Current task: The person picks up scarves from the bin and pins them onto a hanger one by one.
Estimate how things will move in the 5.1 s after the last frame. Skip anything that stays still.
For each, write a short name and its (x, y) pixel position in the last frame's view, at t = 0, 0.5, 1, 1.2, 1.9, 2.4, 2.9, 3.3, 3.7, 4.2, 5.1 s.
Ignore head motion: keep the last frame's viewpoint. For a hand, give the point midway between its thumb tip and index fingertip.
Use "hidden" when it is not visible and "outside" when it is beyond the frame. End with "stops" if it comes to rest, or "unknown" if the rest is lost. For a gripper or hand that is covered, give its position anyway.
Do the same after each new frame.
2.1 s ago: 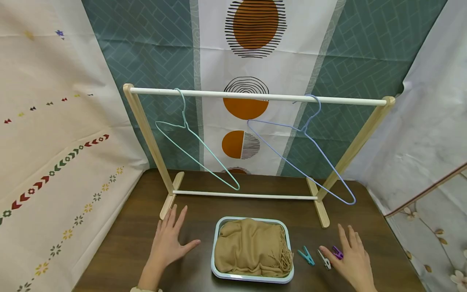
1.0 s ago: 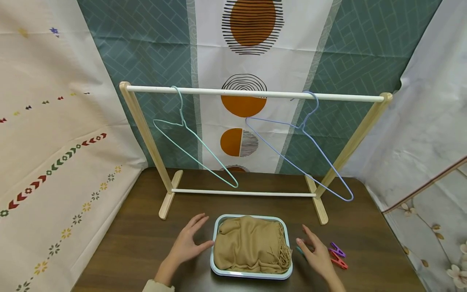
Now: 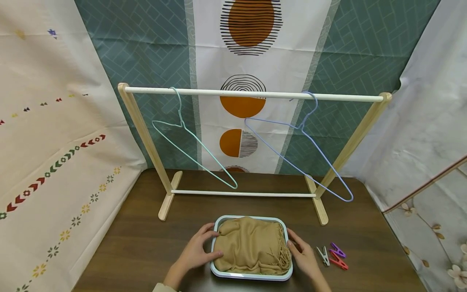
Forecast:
tan fringed scarf: (251, 246) (251, 246) (251, 246) (251, 246) (251, 245) (251, 245) (251, 245) (250, 244) (251, 243) (252, 242) (247, 231)
left hand: (219, 246) (220, 246) (221, 247) (220, 246) (225, 241) (221, 226) (228, 235) (227, 232) (233, 229) (236, 224) (232, 209)

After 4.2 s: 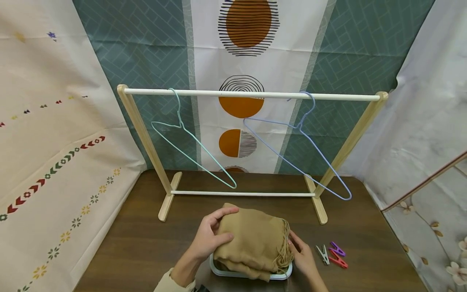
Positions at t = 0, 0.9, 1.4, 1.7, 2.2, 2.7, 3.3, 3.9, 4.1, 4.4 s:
tan fringed scarf: (252, 241) (246, 229) (232, 219) (209, 211) (193, 202) (176, 192) stops
left hand: (235, 223) (231, 208) (216, 198) (194, 192) (172, 180) (153, 167) (149, 166) (151, 167) stops
right hand: (286, 235) (285, 235) (284, 235) (284, 235) (285, 235) (284, 235) (287, 217) (265, 190) (258, 183) (249, 175)

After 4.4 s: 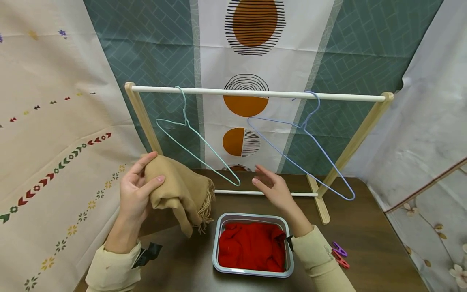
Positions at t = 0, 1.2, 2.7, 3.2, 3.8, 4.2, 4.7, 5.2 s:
tan fringed scarf: (180, 191) (178, 193) (182, 193) (189, 194) (192, 193) (197, 181) (216, 181) (213, 180)
mint green hanger: (195, 140) (194, 140) (204, 137) (212, 145) (231, 148) (236, 148) (234, 153) (231, 159)
left hand: (158, 165) (154, 167) (161, 167) (168, 168) (170, 164) (174, 154) (194, 154) (202, 148)
right hand: (252, 173) (209, 160) (231, 165) (244, 172) (266, 178) (269, 178) (269, 186) (271, 198)

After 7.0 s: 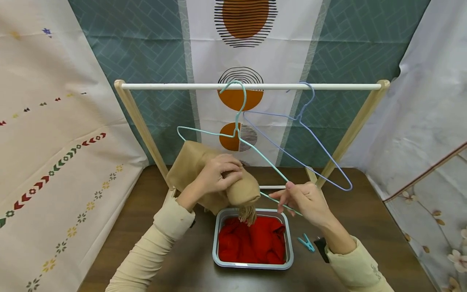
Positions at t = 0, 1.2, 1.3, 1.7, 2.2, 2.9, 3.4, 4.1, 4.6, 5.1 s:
tan fringed scarf: (210, 178) (216, 186) (221, 188) (223, 190) (218, 201) (215, 200) (217, 203) stops
mint green hanger: (237, 152) (229, 159) (228, 161) (227, 160) (229, 159) (229, 157) (227, 162) (227, 162) (231, 161) (232, 162)
left hand: (241, 174) (243, 157) (243, 151) (251, 144) (249, 154) (253, 194) (264, 202) (262, 180) (233, 180) (199, 173)
right hand: (281, 197) (279, 203) (278, 206) (280, 204) (284, 201) (284, 199) (282, 201) (281, 200) (285, 199) (288, 199)

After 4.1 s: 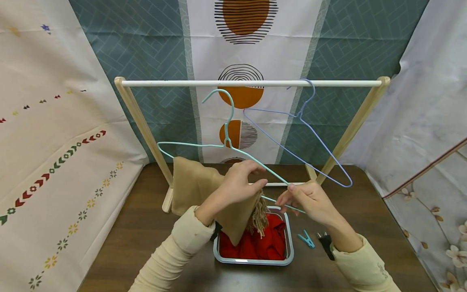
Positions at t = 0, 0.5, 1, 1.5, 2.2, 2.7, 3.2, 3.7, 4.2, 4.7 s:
tan fringed scarf: (219, 199) (219, 199) (221, 201) (222, 199) (223, 205) (230, 197) (231, 195) (229, 191) (223, 191) (222, 192)
mint green hanger: (228, 159) (232, 158) (233, 159) (238, 158) (239, 162) (246, 155) (247, 149) (246, 147) (240, 148) (237, 150)
left hand: (263, 177) (234, 177) (200, 170) (178, 166) (191, 169) (195, 164) (193, 166) (221, 183) (256, 199) (253, 196)
right hand: (282, 197) (285, 196) (288, 196) (295, 195) (295, 199) (305, 196) (304, 192) (300, 191) (296, 191) (293, 192)

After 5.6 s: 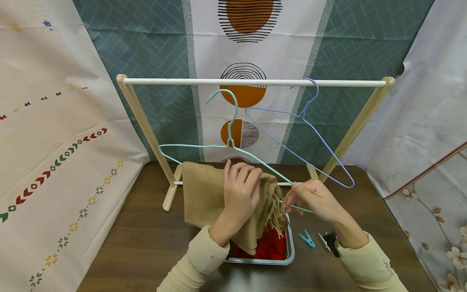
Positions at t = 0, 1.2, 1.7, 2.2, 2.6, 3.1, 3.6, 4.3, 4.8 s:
tan fringed scarf: (230, 203) (230, 201) (231, 200) (232, 202) (229, 203) (232, 202) (239, 202) (247, 211) (251, 211)
mint green hanger: (232, 159) (235, 158) (240, 155) (241, 157) (236, 160) (242, 157) (250, 157) (257, 164) (260, 165)
left hand: (258, 174) (270, 196) (256, 193) (241, 190) (250, 194) (245, 189) (201, 174) (192, 159) (197, 171)
right hand: (287, 197) (294, 197) (298, 194) (299, 196) (297, 197) (299, 194) (310, 193) (318, 188) (318, 186)

